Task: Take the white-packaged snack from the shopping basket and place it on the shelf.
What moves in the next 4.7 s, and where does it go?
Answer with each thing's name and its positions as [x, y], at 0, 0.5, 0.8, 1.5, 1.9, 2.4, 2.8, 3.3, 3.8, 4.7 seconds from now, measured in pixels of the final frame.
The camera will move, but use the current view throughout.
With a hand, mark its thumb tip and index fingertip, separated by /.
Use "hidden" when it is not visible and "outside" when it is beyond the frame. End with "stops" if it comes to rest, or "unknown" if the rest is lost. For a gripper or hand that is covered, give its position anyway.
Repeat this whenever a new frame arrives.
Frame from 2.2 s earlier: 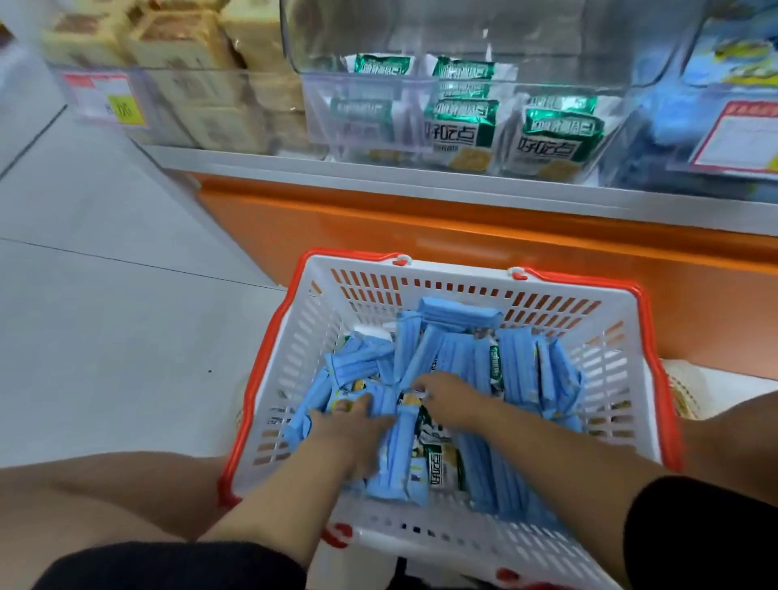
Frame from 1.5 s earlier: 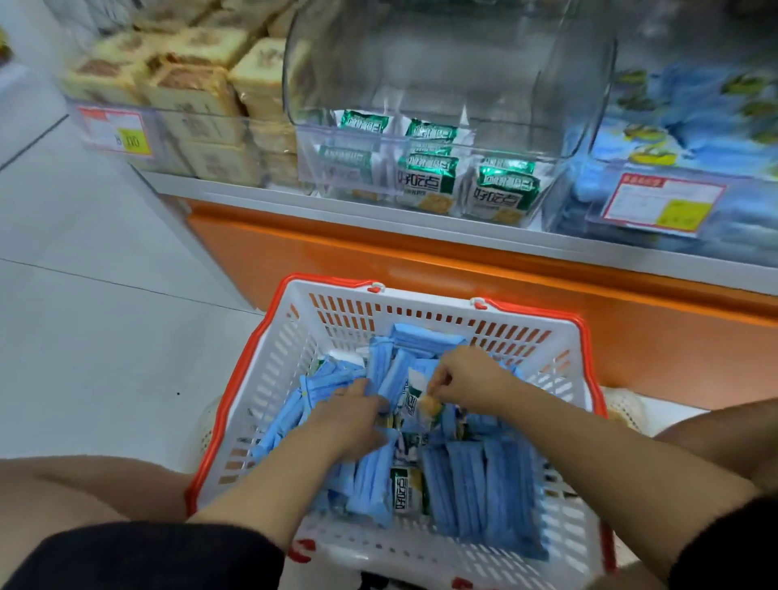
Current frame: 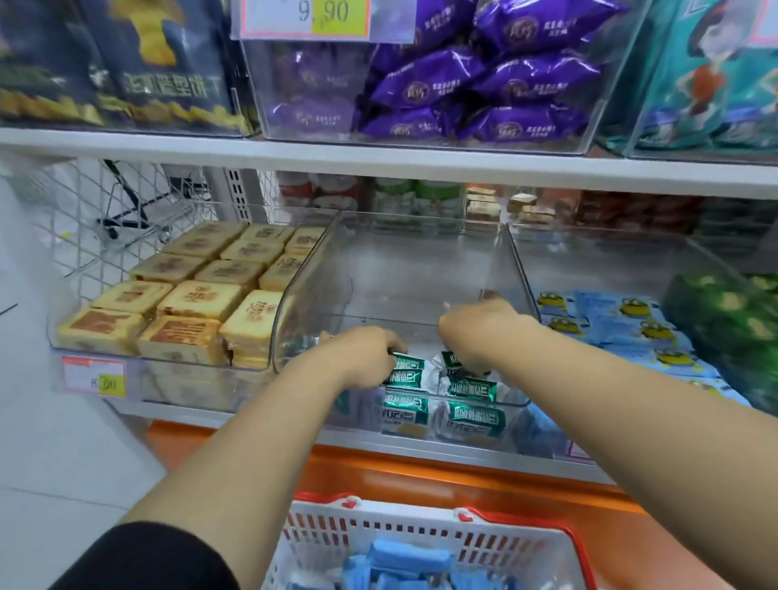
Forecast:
white and green snack packet: [459, 362] [463, 370] [455, 368] [461, 376] stops
left hand: [390, 355]/[408, 348] [376, 356]/[404, 345] [376, 357]/[405, 347] [387, 361]/[387, 351] [403, 354]/[386, 359] [402, 353]/[382, 356] [408, 355]/[392, 359] [403, 358]/[390, 360] [402, 355]/[393, 357] [405, 352]/[398, 352]
right hand: [477, 341]/[467, 347] [475, 359]/[470, 361] [473, 357]/[455, 353] [473, 361]/[461, 368] [461, 366]/[441, 359] [464, 364]/[448, 365] [463, 366]/[444, 359] [470, 363]/[461, 368] [469, 359]/[452, 363] [470, 361]/[451, 360]

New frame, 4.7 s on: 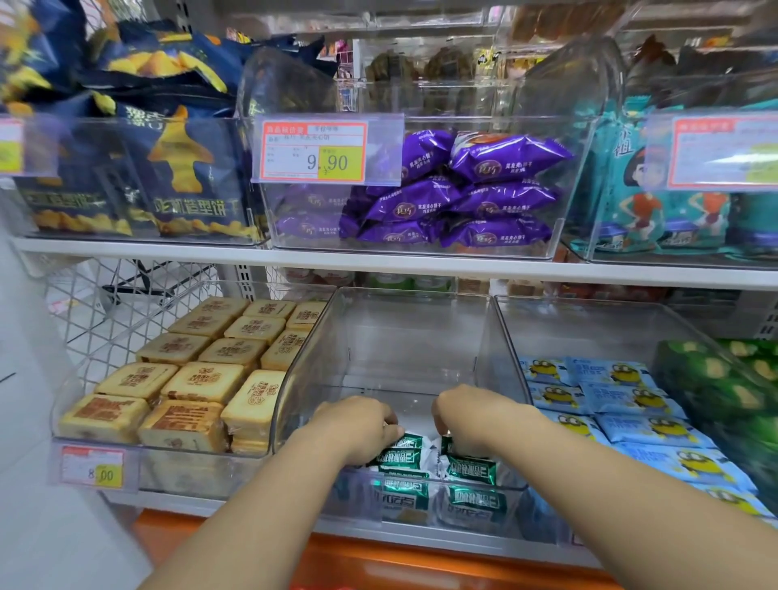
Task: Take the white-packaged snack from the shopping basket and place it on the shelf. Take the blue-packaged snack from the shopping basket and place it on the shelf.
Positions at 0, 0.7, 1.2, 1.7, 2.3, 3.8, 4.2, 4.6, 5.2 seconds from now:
blue Minion snack packet: hidden hidden outside outside outside outside [684, 450] [729, 471] [673, 463]
left hand: [404, 426]/[397, 424] [377, 433]/[396, 419] outside outside outside outside [597, 474]/[618, 447] [658, 457]/[649, 432] [613, 433]/[619, 423]
right hand: [470, 432]/[451, 430] [437, 421]/[418, 408] outside outside outside outside [741, 442]/[754, 412] outside/[775, 413] [686, 471]/[655, 460]

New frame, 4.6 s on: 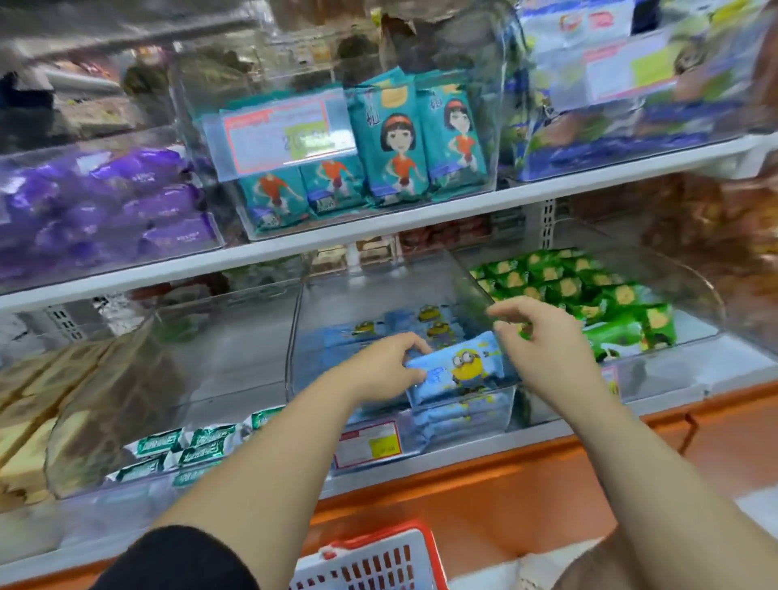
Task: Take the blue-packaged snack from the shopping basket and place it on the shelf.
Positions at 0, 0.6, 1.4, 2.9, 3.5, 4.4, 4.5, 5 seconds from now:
blue Minion snack packet: [456, 369] [431, 375] [451, 369] [434, 391] stops
blue Minion snack packet: hidden hidden hidden outside outside [224, 587] [214, 535] [337, 338]
left hand: [426, 373]/[428, 356] [404, 365]/[415, 355] [393, 406]/[390, 376] outside outside outside/[220, 566] [240, 572]/[208, 526] [342, 377]/[318, 342]
right hand: [498, 326]/[487, 314] [438, 378]/[429, 376] [441, 393]/[453, 416] outside outside [262, 545]/[255, 515] [253, 504]/[260, 465] [354, 331]/[351, 315]

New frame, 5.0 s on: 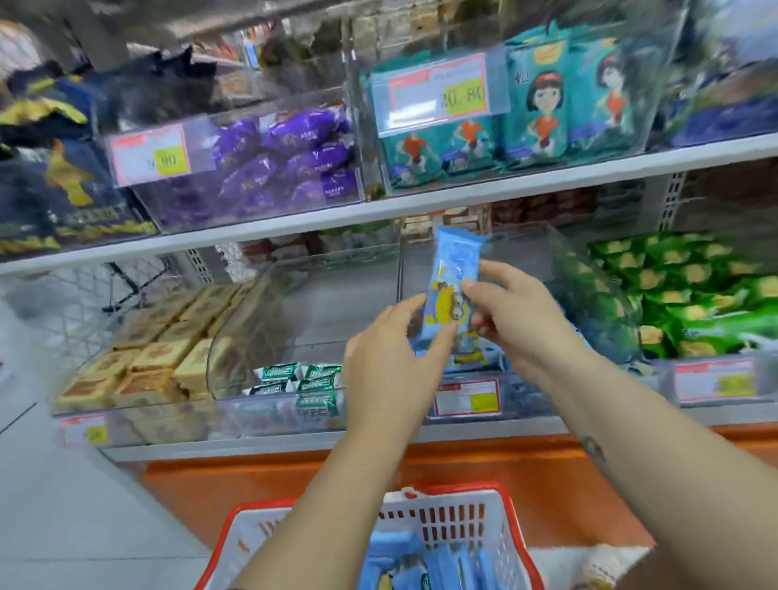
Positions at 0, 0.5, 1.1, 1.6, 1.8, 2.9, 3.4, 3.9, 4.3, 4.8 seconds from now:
blue Minion snack packet: [451, 290] [450, 303] [466, 346] [491, 357] [494, 361] [470, 362] stops
blue Minion snack packet: hidden hidden hidden hidden hidden outside outside outside [377, 449] [392, 405]
left hand: [453, 326]/[430, 293] [440, 327]/[423, 289] [450, 331]/[463, 313] [485, 372]/[479, 357] [485, 373]/[481, 358] outside outside outside/[354, 489] [413, 478]/[388, 414] [402, 441]/[398, 395]
right hand: [460, 288]/[457, 273] [447, 321]/[438, 291] [478, 343]/[475, 326] [512, 368]/[511, 356] [513, 368]/[515, 355] outside outside [367, 560]/[368, 526] [384, 435]/[393, 424] [402, 445]/[384, 366]

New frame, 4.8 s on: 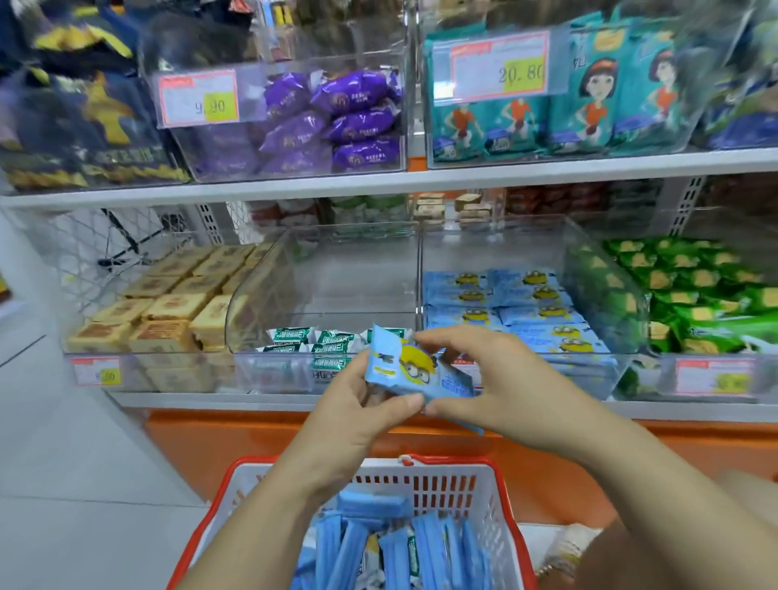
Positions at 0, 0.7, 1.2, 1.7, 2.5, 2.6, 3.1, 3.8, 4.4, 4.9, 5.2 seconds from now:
blue Minion snack packet: [419, 371] [518, 257] [557, 317] [525, 322] [534, 318] [532, 322] [538, 313] [540, 325] [564, 322] stops
left hand: [422, 407]/[414, 366] [484, 287]/[495, 265] [523, 312]/[534, 300] [502, 331]/[505, 306] [524, 353]/[522, 340] [525, 349]/[524, 327] [516, 340]/[522, 331] [525, 338]/[515, 319] [483, 343]/[497, 327] [308, 555]/[319, 548] outside
right hand: [420, 411]/[406, 336] [528, 254]/[551, 241] [594, 284]/[584, 266] [514, 334]/[516, 311] [521, 354]/[523, 329] [522, 354]/[522, 325] [526, 349]/[535, 340] [526, 354]/[539, 346] [507, 354]/[497, 332] outside/[401, 577] outside

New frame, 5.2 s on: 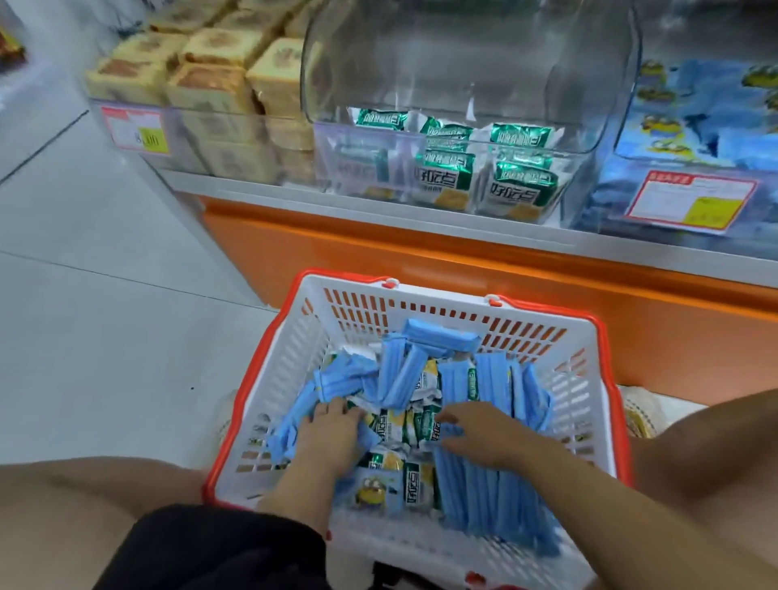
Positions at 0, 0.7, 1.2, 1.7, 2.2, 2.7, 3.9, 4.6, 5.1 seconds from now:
blue Minion snack packet: [361, 440] [470, 346] [652, 156] [751, 67] [690, 127] [715, 137] [689, 153] [702, 145] outside
left hand: [359, 440]/[359, 413] [458, 369]/[479, 318] [589, 218]/[585, 131] [696, 107]/[706, 35] [618, 138]/[626, 114] [696, 161]/[674, 134] [680, 163]/[609, 145] [720, 158]/[640, 122] [685, 182]/[681, 165]
right hand: [438, 440]/[435, 415] [466, 326]/[471, 316] [646, 160]/[652, 117] [709, 132]/[717, 60] [665, 154]/[661, 118] [696, 165]/[696, 145] [703, 167]/[697, 145] [724, 155]/[724, 128] [676, 238]/[656, 221]

